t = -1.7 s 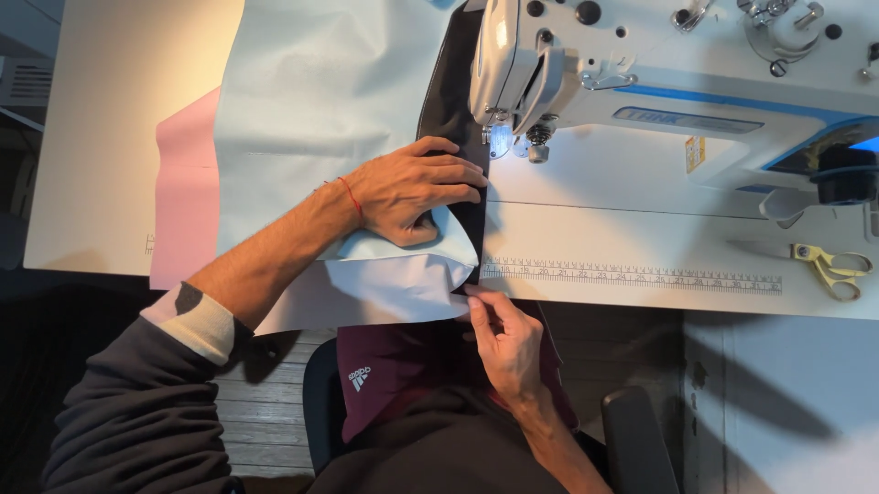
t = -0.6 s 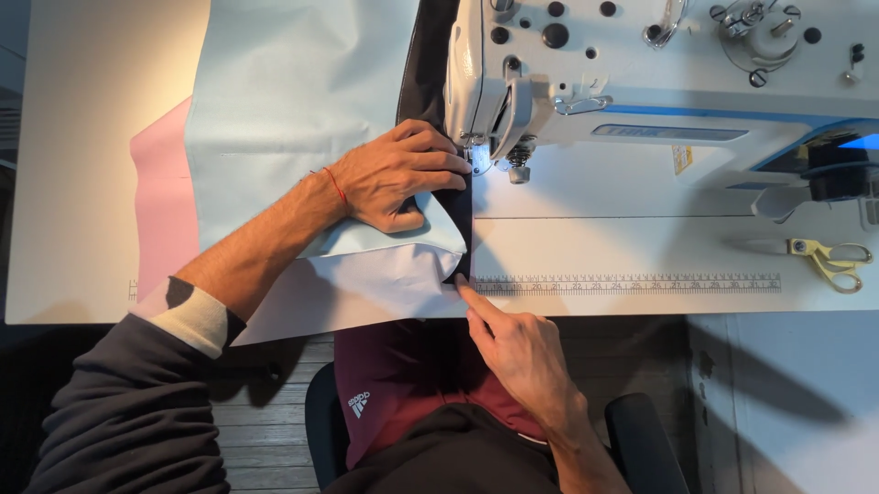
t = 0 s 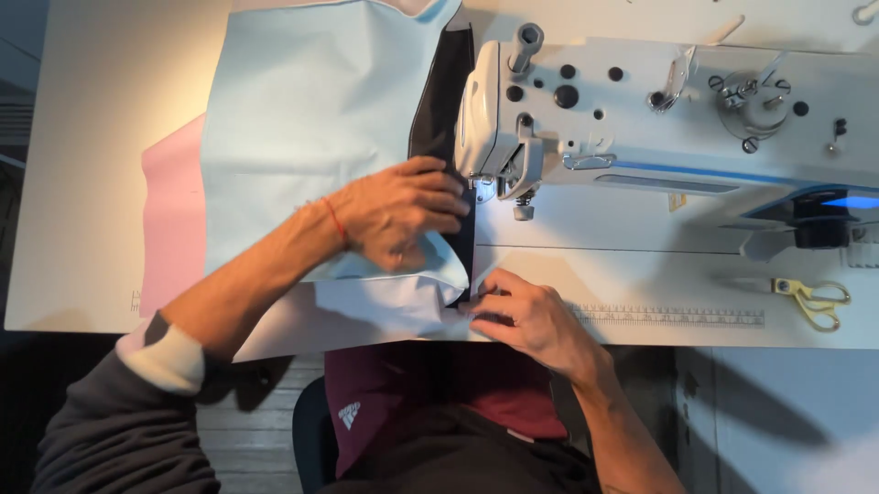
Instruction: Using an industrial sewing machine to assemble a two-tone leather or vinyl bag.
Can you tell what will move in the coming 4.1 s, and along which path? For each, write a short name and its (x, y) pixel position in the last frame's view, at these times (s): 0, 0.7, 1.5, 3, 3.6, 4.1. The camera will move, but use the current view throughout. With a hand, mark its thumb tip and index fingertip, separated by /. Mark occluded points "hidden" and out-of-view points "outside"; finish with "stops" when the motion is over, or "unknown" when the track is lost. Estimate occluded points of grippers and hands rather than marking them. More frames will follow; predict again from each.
light blue, white, black and pink vinyl bag: (319, 165) (337, 163) (334, 164) (336, 151) (323, 143) (321, 144)
left hand: (415, 252)/(452, 225) (445, 308)/(450, 304) (450, 314)/(458, 305) (442, 237)/(454, 239) (446, 238)/(454, 235) (438, 240)/(456, 240)
right hand: (476, 322)/(469, 305) (468, 366)/(461, 335) (405, 351)/(383, 323) (466, 331)/(473, 288) (460, 325)/(475, 294) (459, 329)/(473, 295)

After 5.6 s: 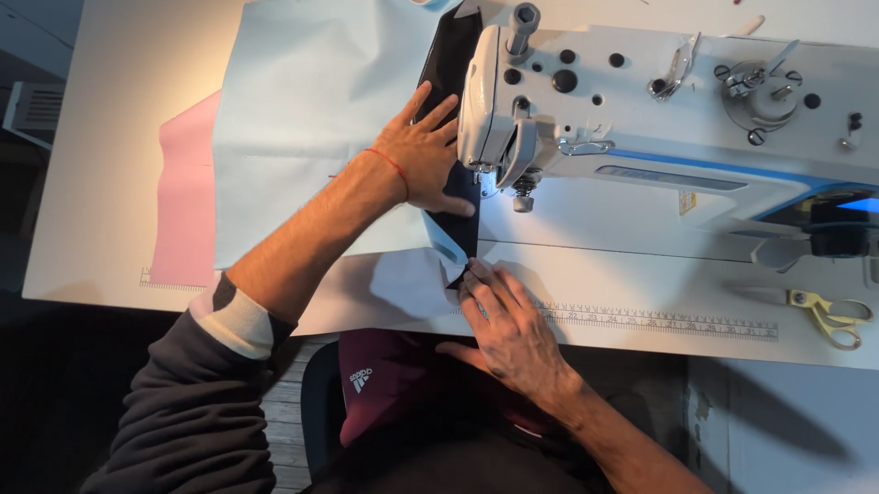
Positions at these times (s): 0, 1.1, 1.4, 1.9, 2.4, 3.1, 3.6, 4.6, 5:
light blue, white, black and pink vinyl bag: (330, 144) (330, 112) (325, 101) (327, 91) (329, 78) (325, 69) (325, 64) (331, 63) (332, 66)
left hand: (467, 217)/(475, 136) (467, 191)/(481, 102) (463, 184)/(481, 94) (462, 172)/(482, 77) (463, 160)/(485, 60) (466, 133)/(483, 40) (466, 127)/(481, 32) (427, 129)/(420, 125) (461, 194)/(473, 185)
right hand: (441, 350)/(469, 295) (426, 341)/(466, 265) (426, 329)/(464, 255) (428, 318)/(467, 244) (425, 299)/(469, 223) (435, 274)/(472, 201) (440, 266)/(474, 193) (466, 279)/(471, 238) (443, 288)/(461, 236)

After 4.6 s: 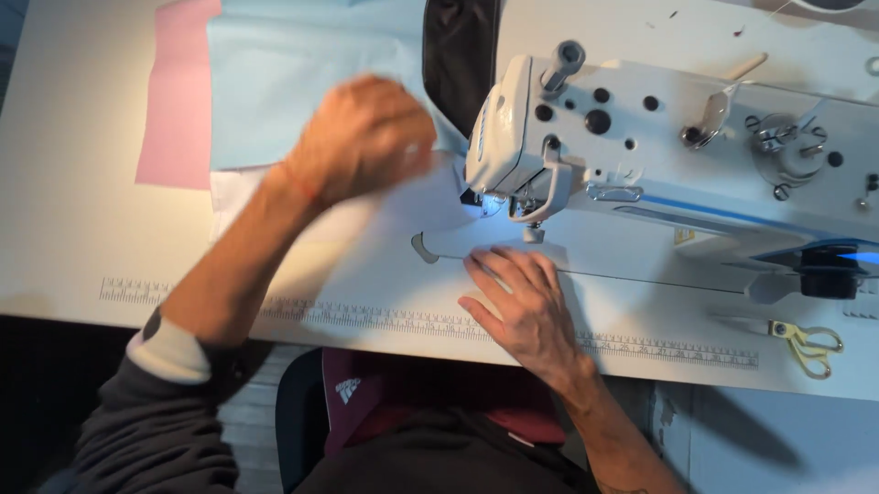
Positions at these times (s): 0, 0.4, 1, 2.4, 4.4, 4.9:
light blue, white, black and pink vinyl bag: (323, 71) (325, 78) (330, 76) (340, 74) (330, 71) (328, 69)
left hand: (427, 146)/(420, 141) (461, 215)/(475, 205) (464, 218)/(469, 207) (460, 216)/(464, 211) (455, 205)/(471, 203) (364, 196)/(360, 171)
right hand: (466, 304)/(472, 261) (442, 315)/(461, 261) (392, 319)/(435, 243) (477, 404)/(480, 335) unknown

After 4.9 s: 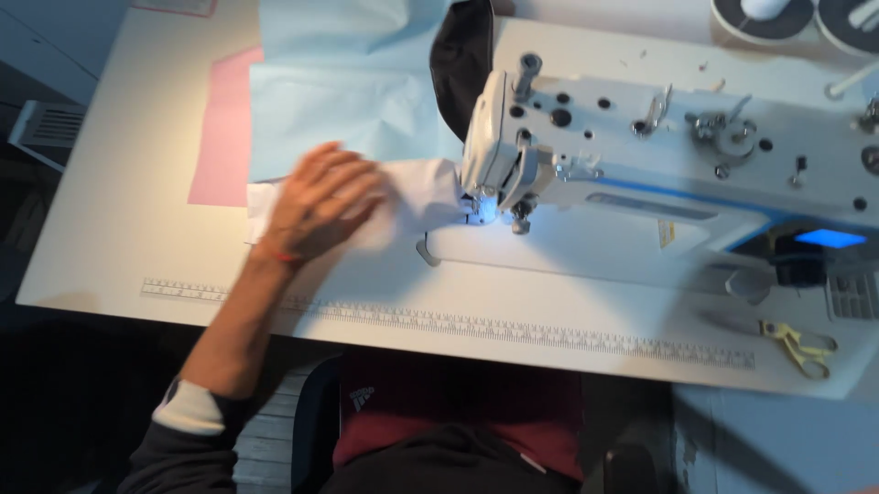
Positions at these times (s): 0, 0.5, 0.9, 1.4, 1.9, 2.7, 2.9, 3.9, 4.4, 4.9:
light blue, white, black and pink vinyl bag: (350, 93) (330, 88) (308, 155) (281, 302) (281, 359) (305, 351) (316, 334) (334, 349) (297, 311) (288, 296)
left hand: (375, 202)/(372, 179) (275, 225)/(239, 158) (289, 330)/(233, 248) (293, 450)/(298, 416) (378, 483)/(405, 460) (407, 297)/(448, 284) (436, 240)/(466, 228) (443, 214)/(440, 190) (447, 221)/(441, 209) (463, 292)/(454, 235)

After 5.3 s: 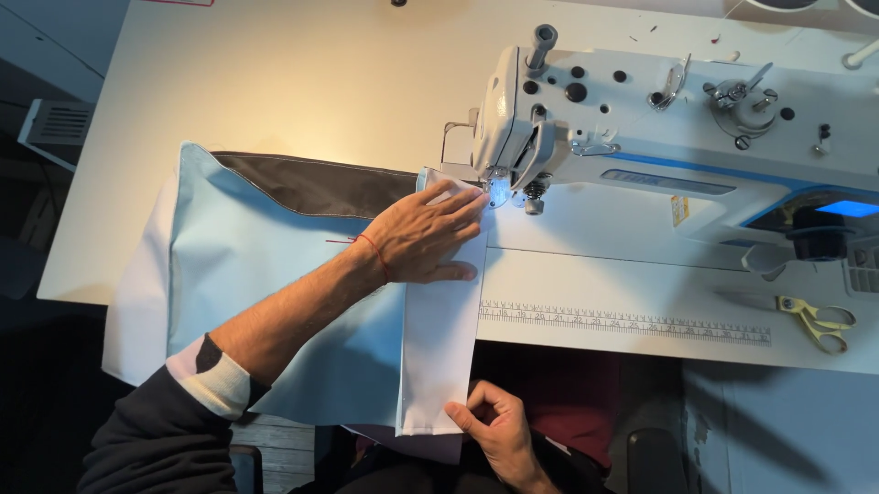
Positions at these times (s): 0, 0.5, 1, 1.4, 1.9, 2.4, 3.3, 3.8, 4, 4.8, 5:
light blue, white, black and pink vinyl bag: (302, 285) (304, 278) (319, 265) (324, 267) (314, 275) (309, 275) (311, 270) (314, 265) stops
left hand: (475, 280)/(467, 223) (475, 277)/(469, 225) (472, 291)/(481, 224) (473, 290)/(483, 226) (464, 303)/(483, 227) (463, 305)/(487, 222) (465, 296)/(470, 221) (464, 288)/(477, 222) (463, 290)/(480, 220) (462, 285)/(474, 213) (460, 283)/(472, 211)
right hand: (451, 407)/(466, 418) (466, 396)/(462, 393) (469, 392)/(467, 392) (468, 387)/(465, 389) (461, 402)/(455, 400) (458, 406)/(454, 403) (460, 393)/(457, 391) (463, 384)/(461, 383) (464, 385)/(464, 387) (468, 379)/(468, 377) (466, 378)/(467, 376)

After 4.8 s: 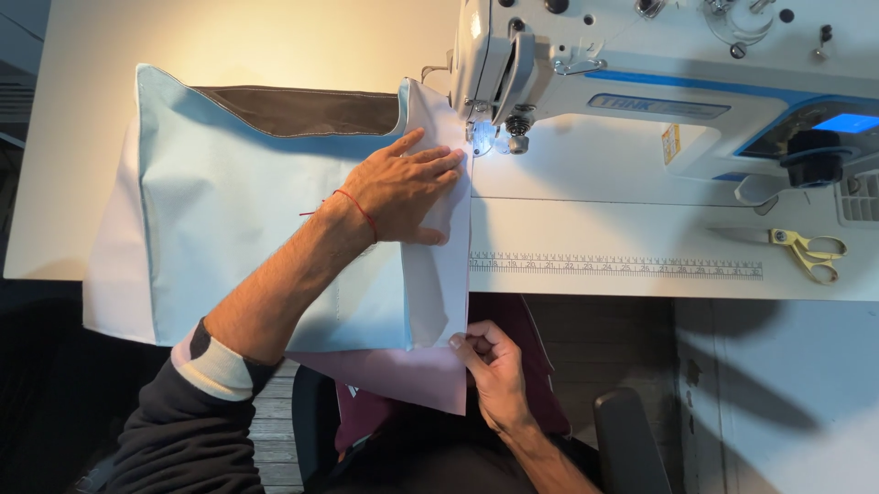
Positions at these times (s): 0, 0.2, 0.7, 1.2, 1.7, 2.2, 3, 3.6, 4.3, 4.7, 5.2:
light blue, white, black and pink vinyl bag: (286, 224) (284, 222) (276, 218) (295, 235) (300, 231) (275, 241) (268, 219) (273, 207) (276, 192) (279, 180) (270, 176)
left hand: (443, 245)/(452, 169) (441, 243)/(450, 168) (431, 237)/(443, 165) (421, 234)/(431, 145) (422, 240)/(430, 153) (435, 189)/(444, 150) (453, 180)/(439, 126) (456, 166)/(450, 105) (460, 177)/(451, 86) (458, 184)/(454, 72) (446, 252)/(428, 179)
right hand: (454, 342)/(454, 340) (452, 341)/(453, 340) (454, 335)/(454, 332) (477, 348)/(475, 342) (471, 353)/(474, 348) (442, 349)/(456, 325) (436, 339)/(433, 319) (443, 325)/(441, 305) (446, 313)/(446, 292) (440, 318)/(445, 286) (442, 335)/(461, 311)

